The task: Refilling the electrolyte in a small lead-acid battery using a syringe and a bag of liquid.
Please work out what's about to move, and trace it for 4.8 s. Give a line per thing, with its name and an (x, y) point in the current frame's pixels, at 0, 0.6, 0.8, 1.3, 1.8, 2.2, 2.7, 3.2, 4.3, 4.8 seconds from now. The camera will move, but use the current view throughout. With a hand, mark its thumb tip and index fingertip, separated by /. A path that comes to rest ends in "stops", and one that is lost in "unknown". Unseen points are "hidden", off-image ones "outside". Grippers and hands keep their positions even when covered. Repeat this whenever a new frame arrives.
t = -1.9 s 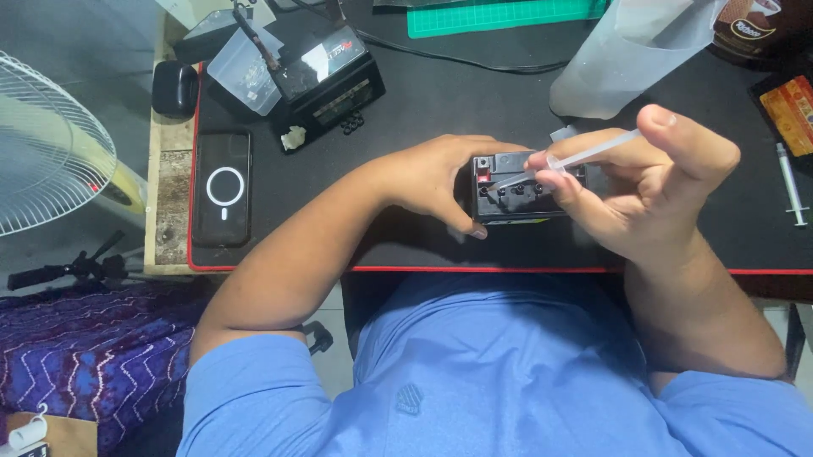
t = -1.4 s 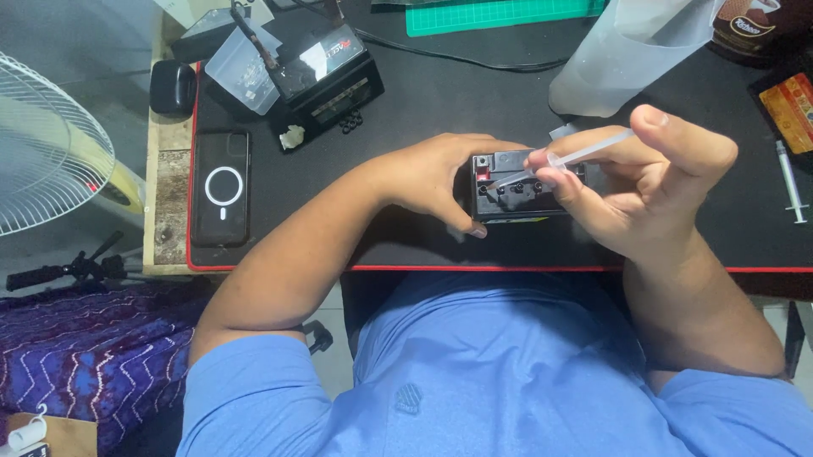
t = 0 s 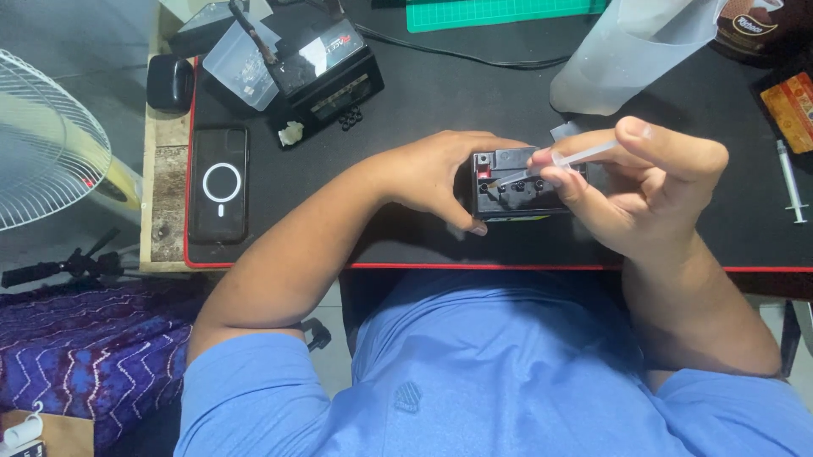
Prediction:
clear plastic syringe with needle: (551, 164) (550, 165) (549, 166) (546, 168) (544, 169) (541, 170) (536, 170) (534, 171) hidden hidden
left hand: (479, 232)/(532, 153) (478, 231)/(532, 155) (479, 231)/(532, 154) (479, 232)/(531, 150) (480, 232)/(531, 151) (480, 232)/(532, 152) (478, 231)/(529, 152) (477, 229)/(532, 154) (433, 220)/(472, 94) outside
right hand: (560, 172)/(633, 132) (557, 176)/(620, 137) (555, 176)/(616, 145) (553, 176)/(605, 148) (550, 176)/(596, 151) (547, 174)/(589, 157) (548, 172)/(579, 154) (553, 164)/(571, 155) unknown

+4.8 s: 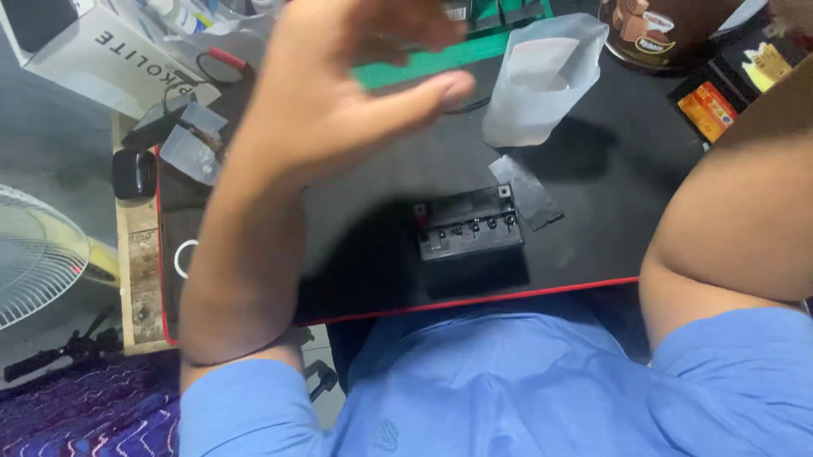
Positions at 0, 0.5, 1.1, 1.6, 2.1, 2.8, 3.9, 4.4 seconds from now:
clear plastic syringe with needle: hidden (571, 37) (550, 49) (554, 52) (566, 45) (566, 38) stops
left hand: (463, 88)/(446, 32) (558, 39)/outside (545, 48)/outside (546, 56)/outside (570, 56)/outside (564, 58)/outside (564, 60)/outside (563, 57)/outside

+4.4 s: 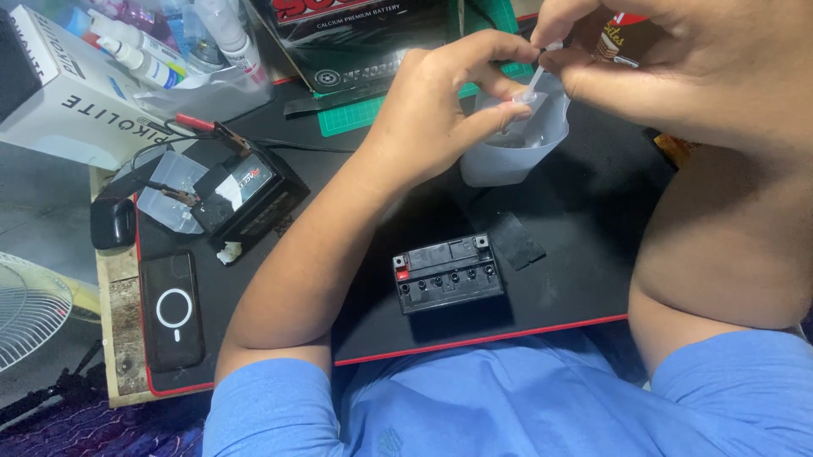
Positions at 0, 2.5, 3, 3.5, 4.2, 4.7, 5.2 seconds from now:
left hand: (527, 112)/(531, 56) (529, 111)/(528, 74) (527, 112)/(529, 74) (529, 114)/(529, 79) (532, 114)/(525, 93) stops
right hand: (538, 53)/(541, 44) (542, 54)/(549, 38) (542, 58)/(547, 41) (552, 58)/(559, 45) (556, 46)/(556, 39) (549, 57)/(553, 40) (548, 64)/(550, 41)

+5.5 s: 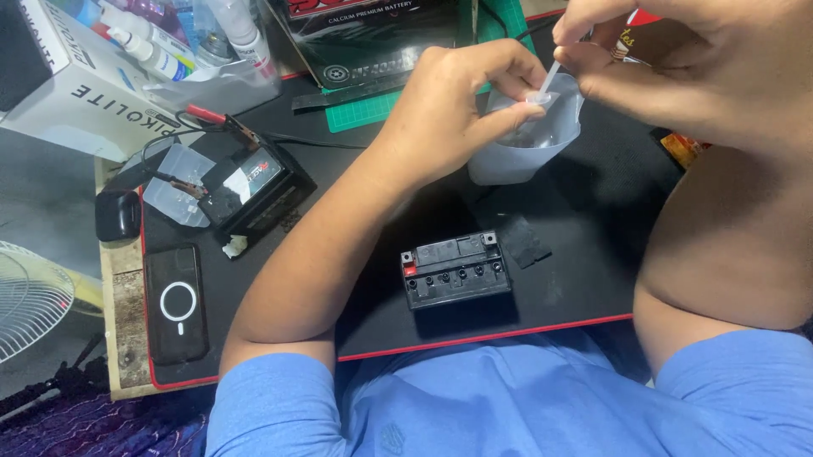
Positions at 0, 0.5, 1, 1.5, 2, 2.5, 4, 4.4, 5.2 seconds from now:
clear plastic syringe with needle: (540, 98) (539, 93) (530, 58) (540, 82) (573, 72) (632, 58) (497, 255) (475, 269) (465, 288)
left hand: (539, 114)/(537, 90) (542, 107)/(538, 87) (527, 72)/(526, 49) (543, 97)/(540, 45) (554, 112)/(542, 60) (380, 151)/(402, 128) (412, 217)/(428, 233) stops

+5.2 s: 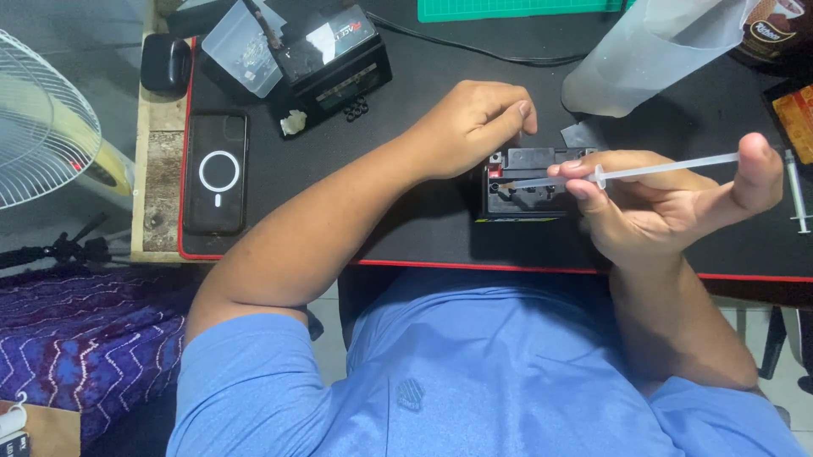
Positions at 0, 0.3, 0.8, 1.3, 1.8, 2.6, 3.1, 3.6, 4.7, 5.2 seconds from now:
clear plastic syringe with needle: (592, 178) (592, 177) (591, 179) (589, 178) (585, 180) (577, 181) (573, 181) (566, 183) (723, 157) (741, 77)
left hand: (526, 108)/(527, 137) (524, 109)/(527, 136) (522, 110)/(526, 136) (521, 109)/(527, 136) (521, 110)/(525, 137) (521, 110)/(525, 136) (520, 111)/(525, 137) (520, 110)/(525, 137) (508, 87)/(518, 104) (617, 63)/(647, 51)
right hand: (581, 177)/(744, 152) (581, 177)/(729, 151) (580, 179)/(710, 157) (578, 178)/(690, 162) (578, 180)/(679, 166) (578, 181)/(664, 168) (582, 182)/(658, 172) (585, 185)/(643, 176) (779, 158)/(777, 146) unknown

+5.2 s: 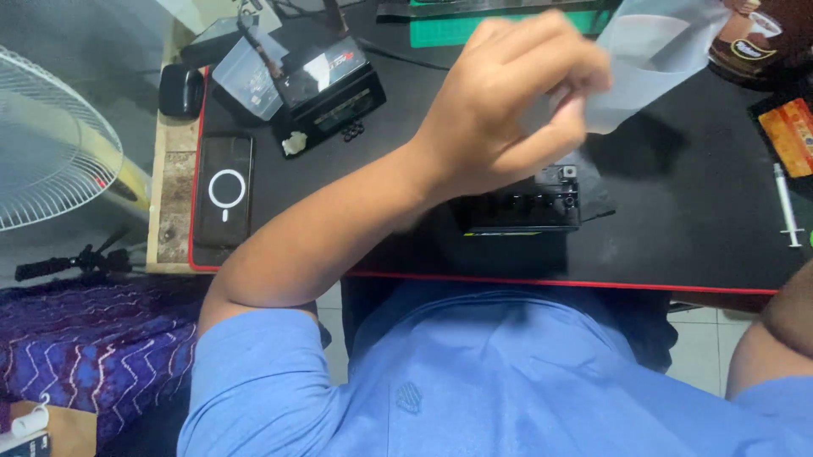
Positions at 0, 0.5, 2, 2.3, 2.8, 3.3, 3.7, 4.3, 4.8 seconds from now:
clear plastic syringe with needle: (725, 98) outside (682, 25) (692, 15) (694, 19) stops

